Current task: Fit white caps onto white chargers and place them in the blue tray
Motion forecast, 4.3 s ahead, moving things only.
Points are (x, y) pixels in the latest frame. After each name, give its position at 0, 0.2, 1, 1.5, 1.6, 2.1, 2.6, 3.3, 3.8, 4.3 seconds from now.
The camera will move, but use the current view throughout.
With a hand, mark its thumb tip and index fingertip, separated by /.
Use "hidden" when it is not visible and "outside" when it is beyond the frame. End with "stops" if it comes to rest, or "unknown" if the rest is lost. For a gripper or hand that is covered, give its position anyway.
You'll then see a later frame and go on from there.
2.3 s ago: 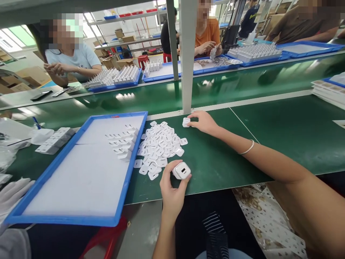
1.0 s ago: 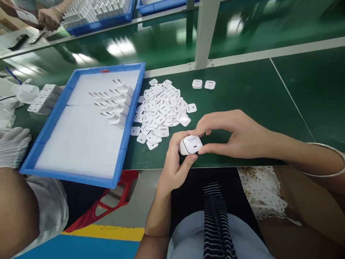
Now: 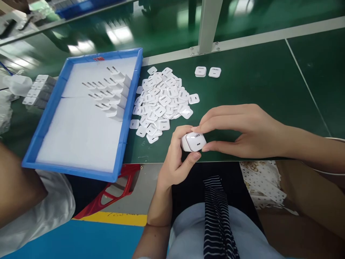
white charger: (189, 143) (189, 143) (192, 149) (190, 154) (187, 158) (182, 161) (73, 129) (101, 117) stops
white charger cap: (196, 141) (196, 142) (196, 149) (193, 154) (188, 157) (184, 161) hidden hidden hidden hidden
left hand: (199, 157)/(196, 131) (199, 159)/(198, 131) (202, 164)/(201, 140) (204, 163)/(202, 145) (202, 161)/(200, 147) (183, 156)/(195, 154) (92, 131)/(74, 123) (111, 124)/(101, 114) (111, 125)/(92, 108) (105, 124)/(87, 111)
right hand: (205, 146)/(201, 143) (206, 148)/(198, 146) (207, 153)/(194, 151) (202, 159)/(194, 155) (200, 161)/(192, 156) (195, 163)/(183, 154) (193, 148)/(188, 146) (191, 145)/(190, 151) stops

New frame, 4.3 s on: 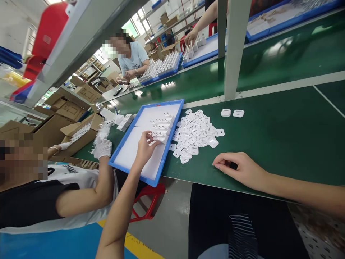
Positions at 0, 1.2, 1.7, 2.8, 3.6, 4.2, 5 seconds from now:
white charger cap: (213, 142) (213, 142) (213, 140) (245, 104) (254, 112) stops
white charger cap: hidden hidden hidden hidden hidden (192, 150) (190, 164)
left hand: (158, 142)/(151, 134) (198, 155)/(193, 146) (193, 156)/(187, 147) (193, 156)/(186, 147) (189, 158)/(182, 149) (187, 159)/(181, 150) (189, 161)/(199, 156)
right hand: (216, 165)/(215, 170) (212, 145)/(213, 135) (211, 141)/(214, 138) (243, 106)/(249, 105) (213, 133)/(213, 126) (195, 152)/(194, 147) (196, 166)/(189, 161)

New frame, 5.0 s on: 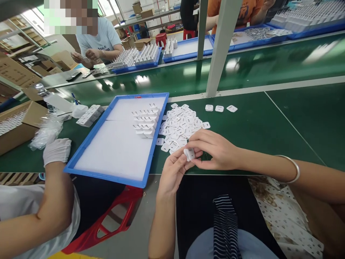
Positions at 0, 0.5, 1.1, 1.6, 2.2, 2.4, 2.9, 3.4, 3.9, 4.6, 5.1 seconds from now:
white charger cap: (189, 154) (210, 158) (233, 106) stops
white charger cap: hidden hidden hidden hidden hidden hidden hidden (187, 144) (191, 143) (207, 147) (207, 150)
left hand: (186, 152)/(193, 147) (210, 157)/(214, 151) (211, 157)/(206, 142) (210, 158)/(204, 142) (214, 161)/(211, 149) (217, 172)/(217, 171) (180, 152)/(181, 146) (182, 151)/(183, 148) (181, 145)/(183, 143) (201, 149)/(205, 139) (202, 154)/(199, 141)
right hand: (194, 157)/(186, 152) (211, 163)/(205, 153) (237, 107)/(230, 105) (236, 108)/(228, 105) (217, 116)/(211, 110) (191, 144)/(187, 137) (191, 144)/(188, 143) (191, 149)/(189, 152) (198, 146)/(195, 147) (215, 148)/(213, 150) (211, 161)/(204, 150)

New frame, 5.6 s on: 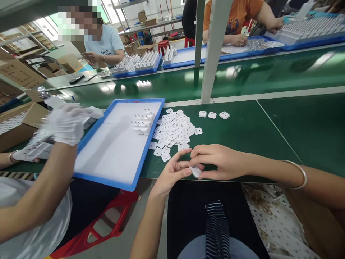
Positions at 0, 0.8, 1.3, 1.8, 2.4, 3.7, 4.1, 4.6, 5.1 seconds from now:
white charger cap: (196, 171) (195, 166) (234, 110) (234, 112) stops
left hand: (192, 169)/(193, 150) (193, 169)/(193, 154) (193, 170)/(193, 150) (193, 170)/(194, 151) (194, 174)/(197, 159) (193, 175)/(198, 162) stops
right hand: (199, 174)/(195, 172) (198, 168)/(192, 163) (233, 114)/(231, 111) (234, 116)/(231, 111) (174, 121)/(170, 118) (173, 120)/(169, 117) (178, 119)/(173, 114) (172, 120)/(170, 115) (171, 121)/(172, 115)

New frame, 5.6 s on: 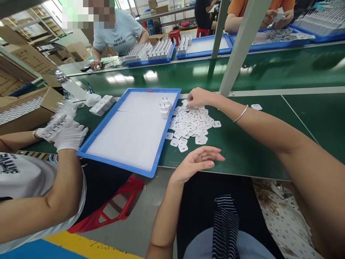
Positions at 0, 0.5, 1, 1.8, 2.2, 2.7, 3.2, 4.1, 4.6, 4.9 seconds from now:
white charger cap: hidden hidden hidden (211, 146) (206, 146) (206, 139) stops
left hand: (216, 164)/(222, 152) (217, 164)/(222, 152) (214, 163)/(219, 151) (207, 150)/(207, 141) (209, 157)/(202, 144) (206, 154)/(198, 142) stops

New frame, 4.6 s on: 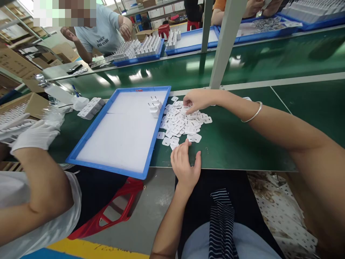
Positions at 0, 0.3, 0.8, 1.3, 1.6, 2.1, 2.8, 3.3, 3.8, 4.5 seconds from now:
white charger cap: hidden hidden hidden (193, 110) (198, 125) (209, 140) (204, 116) (220, 91) stops
left hand: (197, 153)/(189, 140) (197, 152)/(189, 140) (197, 152)/(189, 140) (198, 153)/(189, 140) (202, 143)/(190, 126) (207, 143)/(207, 134) (207, 148)/(196, 131) (204, 149)/(195, 136) stops
right hand: (187, 115)/(187, 110) (195, 118)/(195, 113) (194, 119)/(192, 113) (191, 116)/(193, 112) (199, 125)/(196, 128) (205, 144)/(199, 144) (203, 122)/(201, 120) (221, 97)/(220, 91) (220, 97)/(220, 92) (194, 120)/(194, 115)

